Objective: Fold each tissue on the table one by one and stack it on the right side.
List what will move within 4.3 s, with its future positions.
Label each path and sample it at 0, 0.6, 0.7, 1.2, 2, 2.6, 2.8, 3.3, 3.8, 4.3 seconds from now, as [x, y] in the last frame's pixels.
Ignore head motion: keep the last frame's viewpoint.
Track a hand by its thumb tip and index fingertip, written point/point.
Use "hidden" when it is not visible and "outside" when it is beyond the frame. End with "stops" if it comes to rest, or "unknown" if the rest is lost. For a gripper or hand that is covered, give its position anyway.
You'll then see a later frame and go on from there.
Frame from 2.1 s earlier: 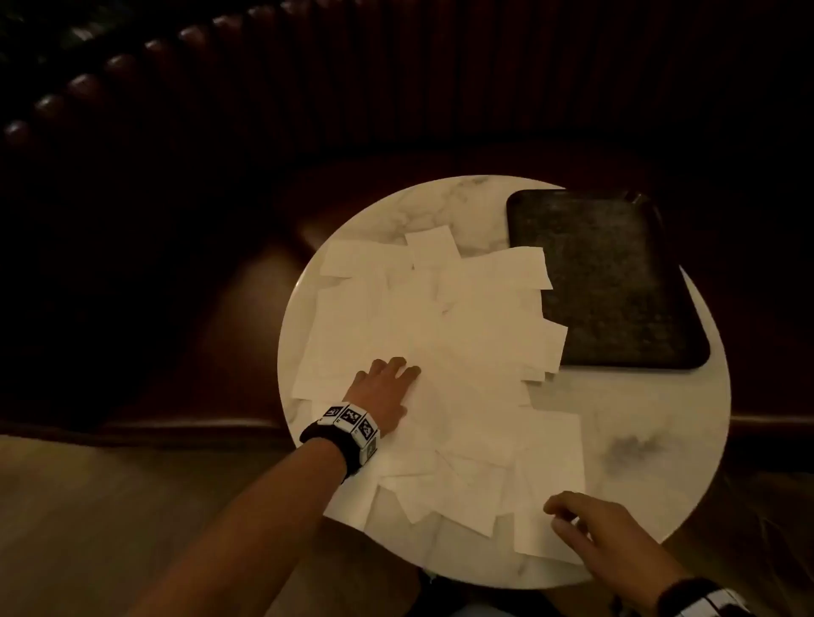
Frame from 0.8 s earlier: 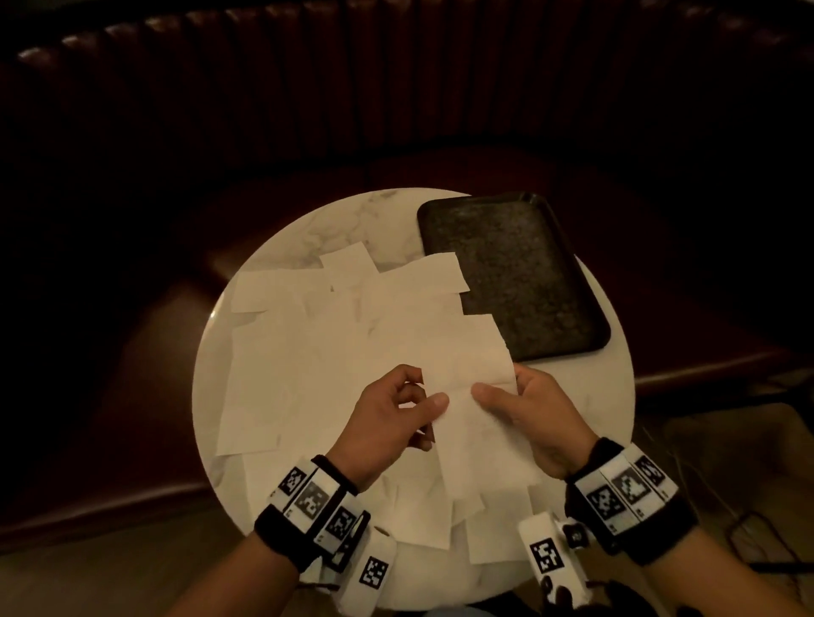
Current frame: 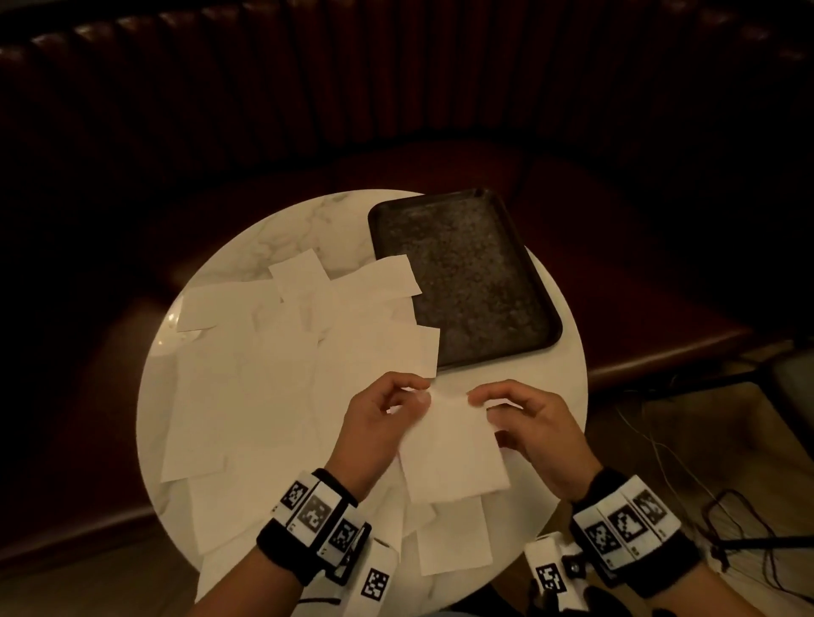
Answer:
white paper tissue: [452, 445] [472, 450] [476, 448] [538, 416] [528, 411] stops
white paper tissue: hidden hidden hidden [364, 421] [360, 432] [350, 441] [363, 473] [359, 468] [367, 472] [377, 469]
left hand: [420, 394]/[427, 392] [438, 408]/[439, 409] [444, 412]/[444, 415] [380, 504]/[382, 469] [351, 492]/[334, 447] [349, 421]/[351, 398] [339, 433]/[346, 421] [321, 397]/[346, 407] [356, 415]/[357, 416] [357, 401]/[362, 417]
right hand: [492, 412]/[472, 405] [474, 401]/[470, 399] [479, 410]/[475, 410] [531, 386]/[531, 389] [379, 412]/[388, 406] [378, 428]/[362, 402] [397, 426]/[377, 420] [414, 432]/[371, 440] [371, 411]/[367, 419] [405, 417]/[402, 421]

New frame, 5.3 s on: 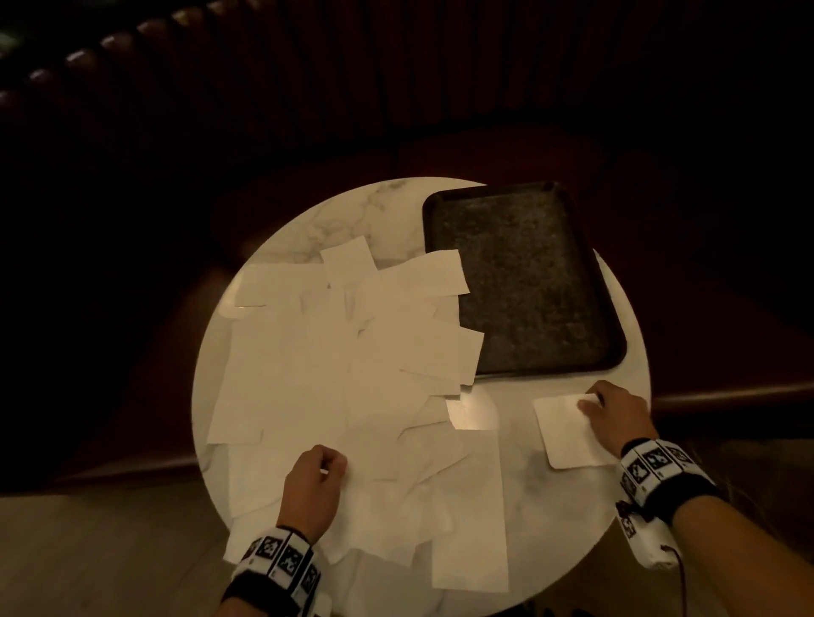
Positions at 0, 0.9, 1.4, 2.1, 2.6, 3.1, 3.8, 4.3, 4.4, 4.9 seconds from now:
white paper tissue: hidden [288, 409] [218, 432] [227, 539] [240, 540] [325, 501] [569, 431] [549, 436] stops
left hand: [339, 458]/[342, 465] [322, 477]/[303, 440] [292, 453]/[254, 396] [327, 440]/[331, 419] [319, 440]/[327, 434] [358, 413]/[358, 433] [342, 457]/[348, 451] [352, 468]/[349, 437] [350, 470]/[349, 437] [345, 474]/[347, 442]
right hand: [583, 402]/[588, 404] [325, 412]/[353, 389] [323, 403]/[323, 391] [342, 449]/[340, 445] [345, 449]/[342, 430] [431, 433]/[415, 443] [586, 406]/[589, 403] [453, 360]/[482, 359] [447, 362]/[474, 364] [460, 357]/[468, 366]

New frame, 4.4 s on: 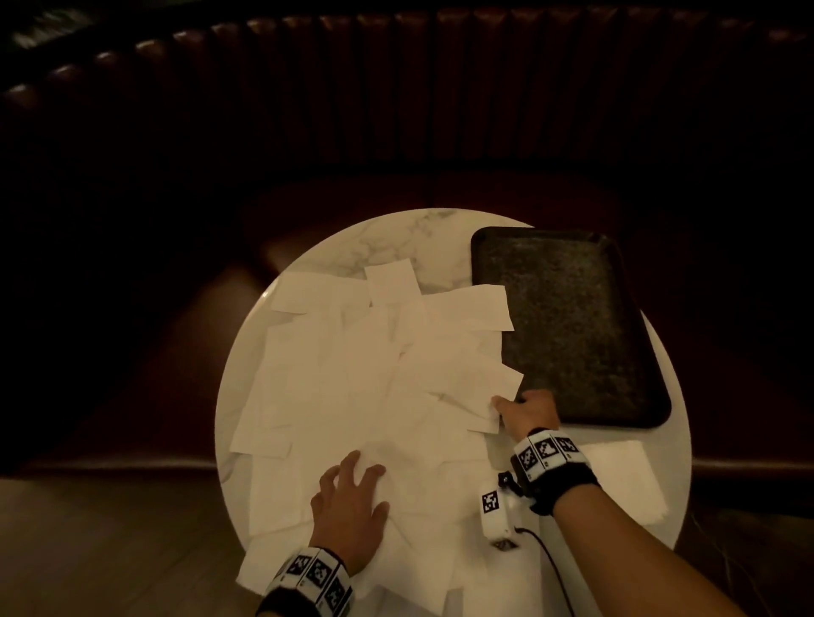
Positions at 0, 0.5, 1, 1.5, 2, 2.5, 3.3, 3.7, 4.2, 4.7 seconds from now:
white paper tissue: [466, 378] [467, 382] [495, 437] [453, 480] [408, 539] [408, 519] [612, 490] [611, 479] [617, 465] [617, 465]
left hand: [386, 501]/[384, 464] [380, 504]/[382, 470] [435, 421]/[433, 357] [426, 457]/[428, 400] [412, 461]/[428, 439] [408, 440]/[404, 453] [412, 465]/[420, 478] [369, 504]/[375, 486] [368, 516]/[370, 471] [359, 526]/[370, 476]
right hand: [493, 399]/[517, 405] [507, 396]/[513, 406] [511, 431]/[524, 428] [559, 392]/[548, 372] [427, 490]/[423, 478] [452, 482]/[440, 484] [623, 472]/[619, 470] [622, 471]/[643, 446] [457, 429]/[458, 409] [428, 375]/[448, 379]

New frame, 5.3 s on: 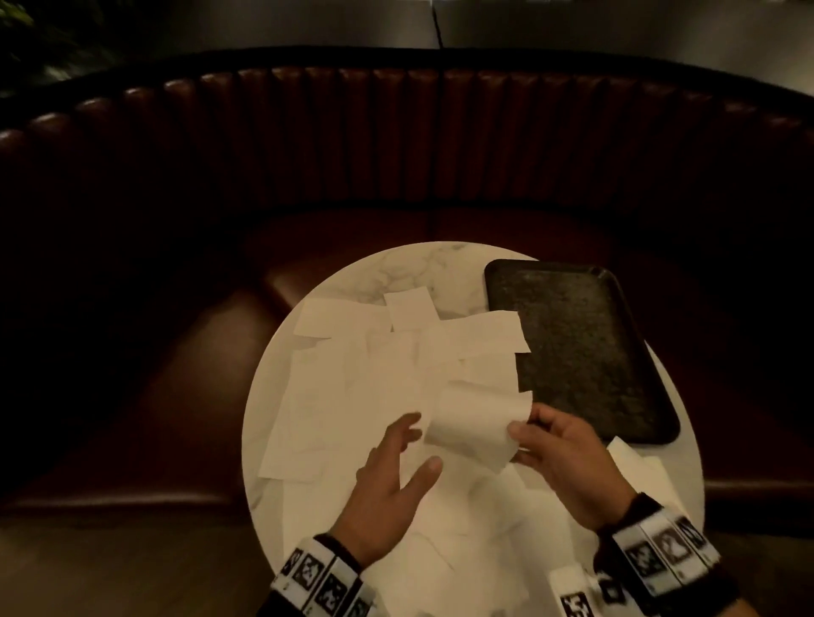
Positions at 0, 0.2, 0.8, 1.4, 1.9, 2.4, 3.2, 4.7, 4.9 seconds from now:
white paper tissue: [478, 426] [509, 479] [547, 504] [542, 559] [521, 547] [624, 549] [635, 497] [645, 512] [656, 504]
left hand: [440, 459]/[424, 414] [497, 453]/[488, 417] [479, 483]/[470, 399] [496, 479]/[503, 490] [494, 481]/[504, 489] [544, 498]/[550, 497] [516, 498]/[527, 507] [454, 497]/[463, 509] [439, 512]/[448, 524]
right hand: [510, 429]/[499, 425] [547, 472]/[528, 451] [572, 508]/[573, 512] [608, 550]/[564, 503] [547, 499]/[537, 500] [625, 502]/[622, 507] [624, 463]/[620, 458] [640, 479]/[641, 460] [538, 432]/[550, 422]

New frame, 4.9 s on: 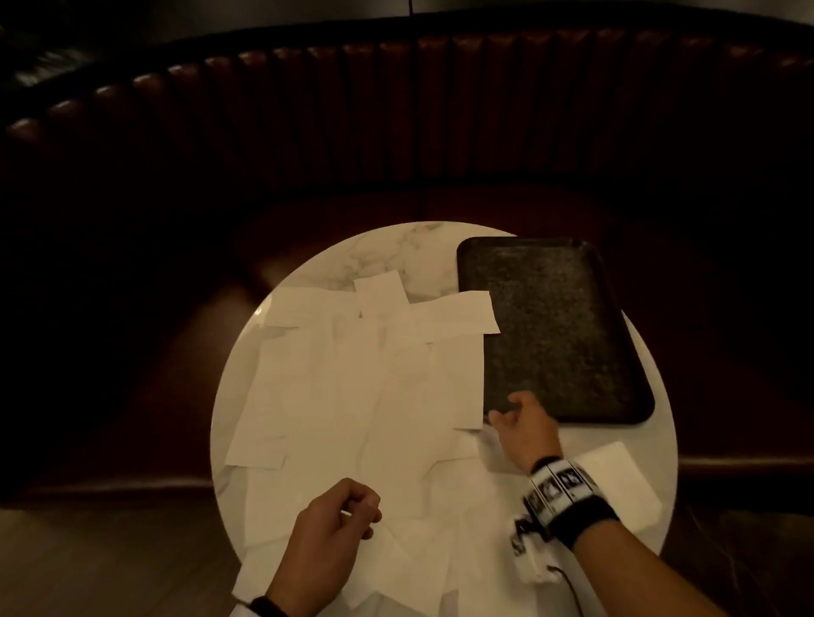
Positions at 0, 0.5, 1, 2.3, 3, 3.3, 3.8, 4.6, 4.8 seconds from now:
white paper tissue: [457, 382] [441, 378] [406, 477] [385, 538] [420, 534] [472, 534] [608, 496] [611, 489] [611, 489]
white paper tissue: hidden hidden hidden hidden hidden hidden hidden [341, 404] [325, 409]
left hand: [372, 499]/[379, 510] [335, 506]/[342, 518] [388, 453]/[401, 433] [370, 480]/[369, 492] [400, 474]/[413, 481] [450, 466]/[464, 483] [400, 537]/[403, 547] [328, 531]/[330, 481] [320, 534]/[327, 487]
right hand: [494, 415]/[509, 404] [451, 378]/[456, 383] [416, 530]/[428, 497] [450, 510]/[422, 480] [469, 482]/[460, 482] [514, 499]/[509, 487] [620, 453]/[608, 455] [345, 418]/[359, 400] [333, 413]/[350, 398]

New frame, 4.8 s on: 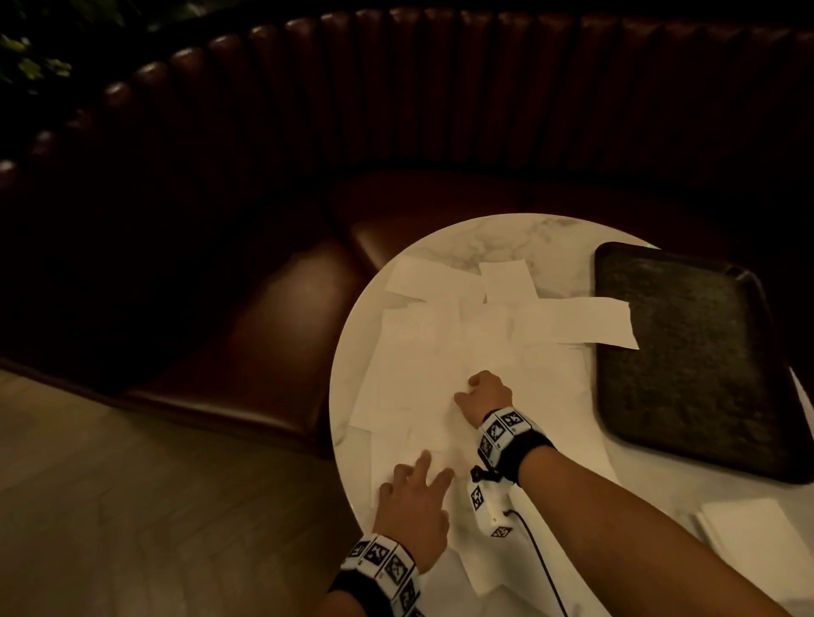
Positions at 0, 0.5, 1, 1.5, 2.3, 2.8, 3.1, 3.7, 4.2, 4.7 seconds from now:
white paper tissue: [452, 388] [494, 407] [627, 472] [626, 580] [642, 601] [772, 566] [753, 553] [781, 561] stops
white paper tissue: hidden hidden hidden hidden [420, 360] [420, 360] [432, 358] [433, 357] [539, 438] [606, 543]
left hand: [443, 511]/[450, 467] [468, 423]/[437, 381] [587, 481]/[597, 460] [601, 510]/[606, 498] [594, 505]/[599, 522] [435, 398]/[413, 390] [453, 390]/[418, 367] [424, 378]/[425, 378] [547, 510]/[552, 495] [562, 496]/[544, 421]
right hand: [459, 394]/[473, 383] [511, 399]/[510, 406] [657, 465]/[658, 448] [602, 538]/[597, 487] [664, 563]/[654, 546] [792, 537]/[781, 524] [772, 542]/[788, 525] [612, 490]/[614, 472] [538, 429]/[519, 439] [611, 502]/[598, 463]

